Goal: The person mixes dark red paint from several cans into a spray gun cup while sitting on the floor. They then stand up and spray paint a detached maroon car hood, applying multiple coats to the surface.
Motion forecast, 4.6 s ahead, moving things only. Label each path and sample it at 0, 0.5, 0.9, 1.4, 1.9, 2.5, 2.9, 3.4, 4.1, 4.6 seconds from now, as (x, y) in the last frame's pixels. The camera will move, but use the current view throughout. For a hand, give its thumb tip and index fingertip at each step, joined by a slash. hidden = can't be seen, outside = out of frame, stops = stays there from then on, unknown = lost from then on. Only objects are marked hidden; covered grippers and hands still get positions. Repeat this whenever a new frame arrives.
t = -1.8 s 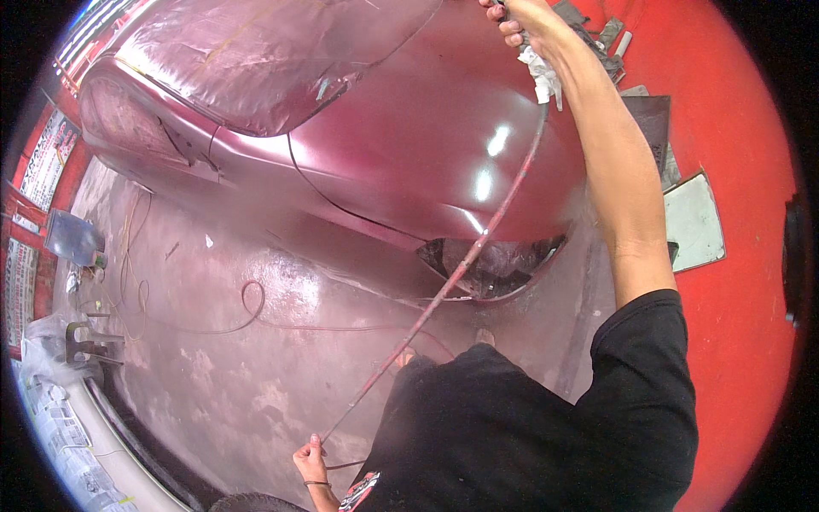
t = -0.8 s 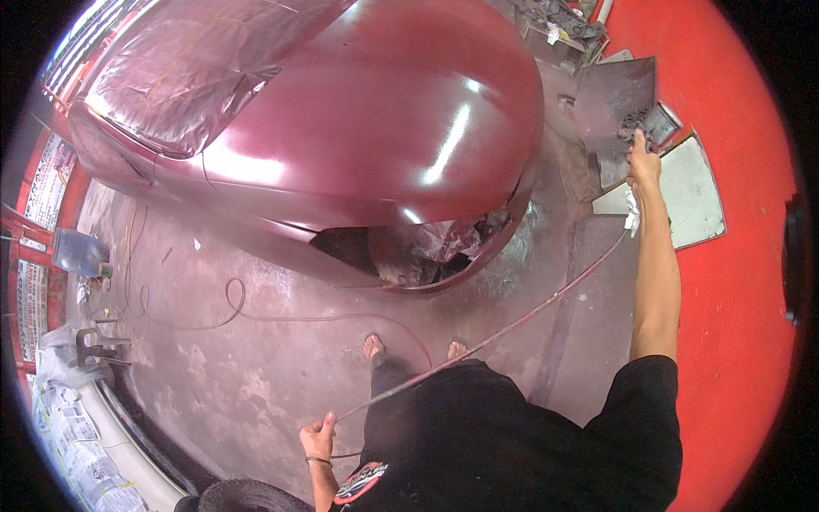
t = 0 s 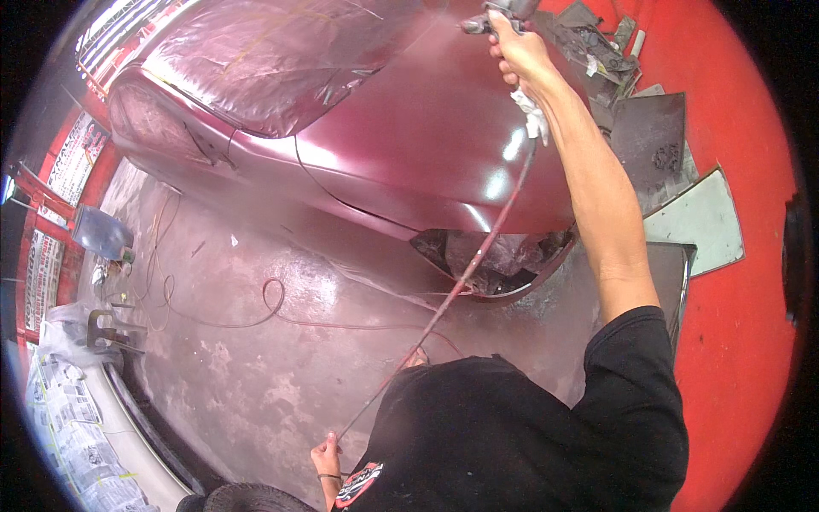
metal spray gun with paint cup: (502, 13) (625, 111) (685, 198) (647, 151) (643, 137) (638, 120) (676, 197) (538, 37) (611, 111) (693, 201)
long red air hose: (454, 292) (500, 332) (527, 351) (519, 349) (474, 302) (514, 331) (530, 353) (497, 346) (510, 359) (531, 378)
left hand: (332, 432)/(340, 450) (340, 422)/(344, 441) (365, 398)/(368, 411) (375, 405)/(374, 417) (359, 425)/(365, 437) (363, 399)/(365, 414) (372, 397)/(372, 411) (337, 402)/(339, 417) (335, 406)/(337, 421) (370, 400)/(366, 415)
right hand: (496, 16)/(496, 45) (622, 111)/(613, 131) (680, 195)/(672, 212) (643, 151)/(638, 171) (534, 17)/(528, 44) (634, 119)/(628, 139) (667, 195)/(664, 214) (535, 43)/(543, 72) (607, 114)/(605, 139) (686, 200)/(679, 218)

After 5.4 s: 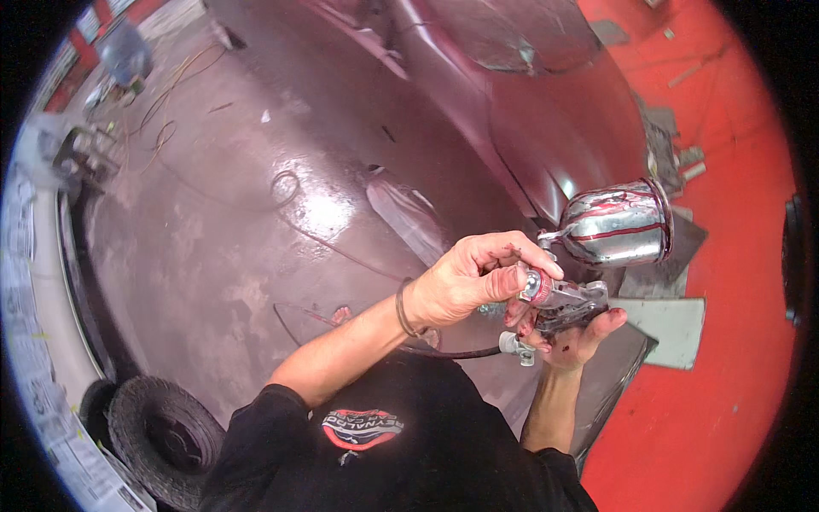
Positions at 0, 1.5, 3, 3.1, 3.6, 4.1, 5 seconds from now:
metal spray gun with paint cup: (578, 275) (311, 384) (416, 319) (417, 319) (450, 291) (370, 305) (356, 318)
long red air hose: (454, 355) (381, 162) (451, 388) (458, 391) (492, 378) (496, 218) (496, 218)
left hand: (523, 279)/(557, 273) (308, 411)/(321, 395) (308, 396)/(324, 380) (312, 400)/(329, 386) (347, 371)/(359, 365) (311, 369)/(320, 363) (311, 374)/(339, 328)
right hand: (633, 321)/(537, 287) (398, 410)/(382, 397) (491, 363)/(425, 341) (491, 360)/(428, 341) (499, 352)/(453, 339) (461, 377)/(440, 367) (444, 401)/(410, 362)

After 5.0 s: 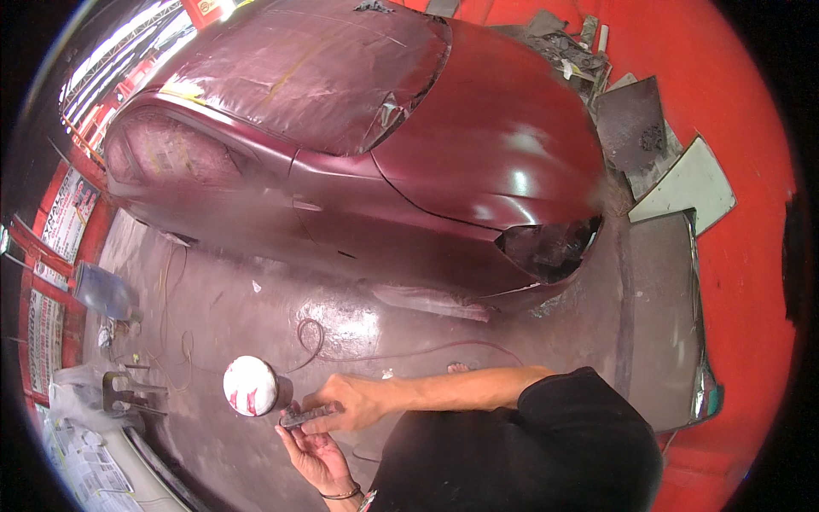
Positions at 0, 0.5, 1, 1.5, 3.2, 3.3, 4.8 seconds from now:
metal spray gun with paint cup: (275, 404) (311, 380) (312, 376) (310, 384) (323, 383) (319, 381) (537, 86)
long red air hose: (312, 338) (364, 431) (376, 435) (377, 439) (389, 432) (389, 430) (499, 328)
left hand: (274, 432)/(284, 411) (286, 415)/(294, 402) (303, 416)/(299, 393) (282, 435)/(272, 407) (297, 405)/(328, 404) (296, 406)/(326, 399) (393, 439)/(387, 438)
right hand: (312, 430)/(308, 417) (334, 418)/(325, 400) (324, 399)/(331, 395) (326, 408)/(334, 401) (336, 409)/(343, 401) (334, 406)/(345, 400) (536, 47)/(513, 86)

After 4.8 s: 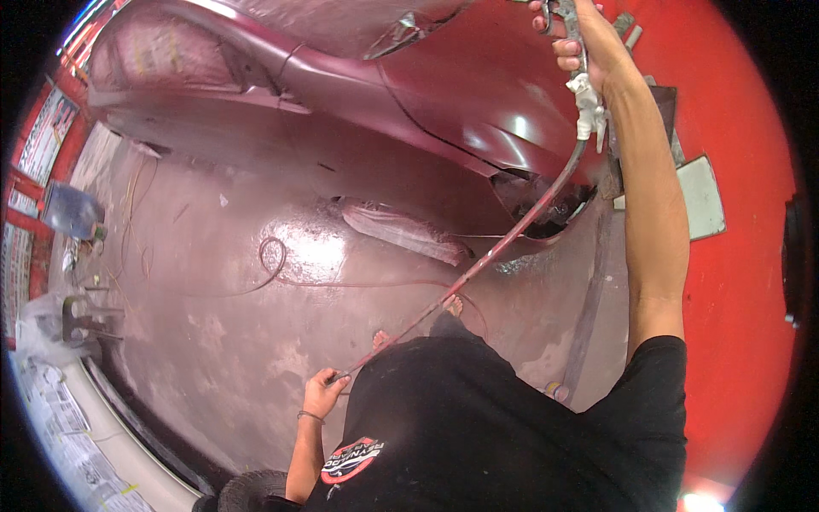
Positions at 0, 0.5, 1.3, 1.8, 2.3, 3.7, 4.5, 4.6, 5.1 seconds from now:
metal spray gun with paint cup: (566, 15) (645, 91) (640, 92) (615, 44) (687, 182) (631, 111) (641, 145) (619, 109) (510, 24)
long red air hose: (473, 271) (535, 259) (530, 282) (508, 275) (550, 287) (498, 297) (500, 323) (489, 317) (455, 291)
left hand: (347, 379)/(341, 378) (410, 336)/(396, 335) (394, 311)/(385, 310) (359, 315)/(351, 313) (416, 294)/(407, 291) (332, 336)/(326, 335) (351, 336)/(344, 336) (337, 338)/(330, 337) (299, 350)/(295, 352)
right hand: outside/(539, 10) (648, 87)/(636, 105) (643, 85)/(636, 107) (625, 30)/(612, 54) (684, 178)/(674, 198) (630, 108)/(621, 130) (640, 144)/(633, 168) (616, 109)/(612, 136) (517, 5)/(515, 43)

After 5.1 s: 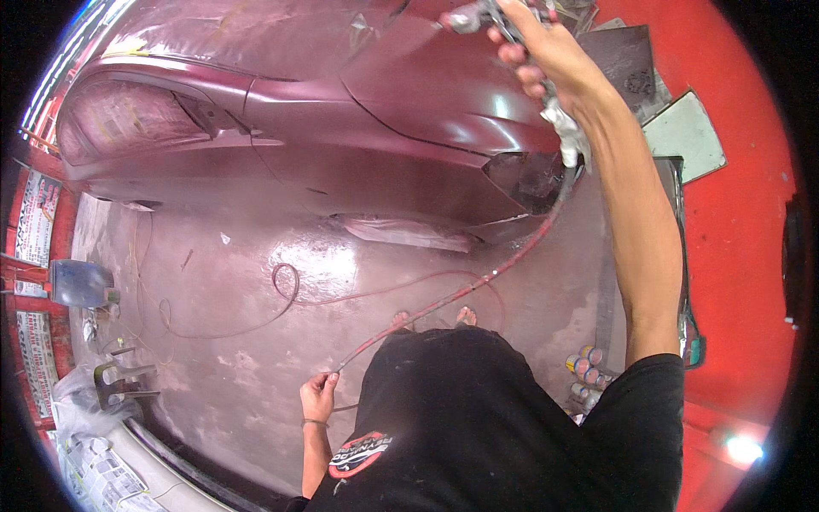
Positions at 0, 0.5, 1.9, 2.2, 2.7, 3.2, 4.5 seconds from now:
metal spray gun with paint cup: (493, 15) (657, 138) (620, 161) (681, 232) (511, 165) (287, 175) (369, 257)
long red air hose: (473, 285) (522, 301) (468, 306) (504, 327) (397, 350) (318, 329) (308, 347)
left hand: (336, 375)/(331, 377) (377, 352)/(370, 352) (347, 360)/(342, 364) (368, 353)/(361, 354) (270, 379)/(269, 381) (215, 364)/(211, 367) (260, 376)/(256, 381)
right hand: outside/(501, 36) (652, 134)/(644, 156) (616, 169)/(600, 188) (675, 225)/(662, 240) (500, 179)/(488, 205) (272, 195)/(281, 209) (353, 274)/(348, 293)

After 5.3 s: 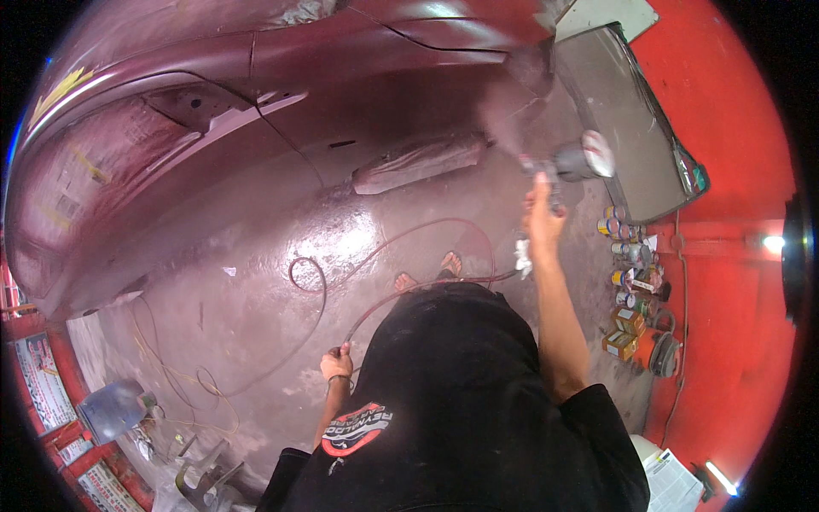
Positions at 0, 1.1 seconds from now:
metal spray gun with paint cup: (563, 164) (596, 159)
long red air hose: (409, 291) (488, 251)
left hand: (347, 342)/(339, 349) (466, 311)/(458, 323)
right hand: (540, 178)/(530, 198) (589, 161)/(581, 167)

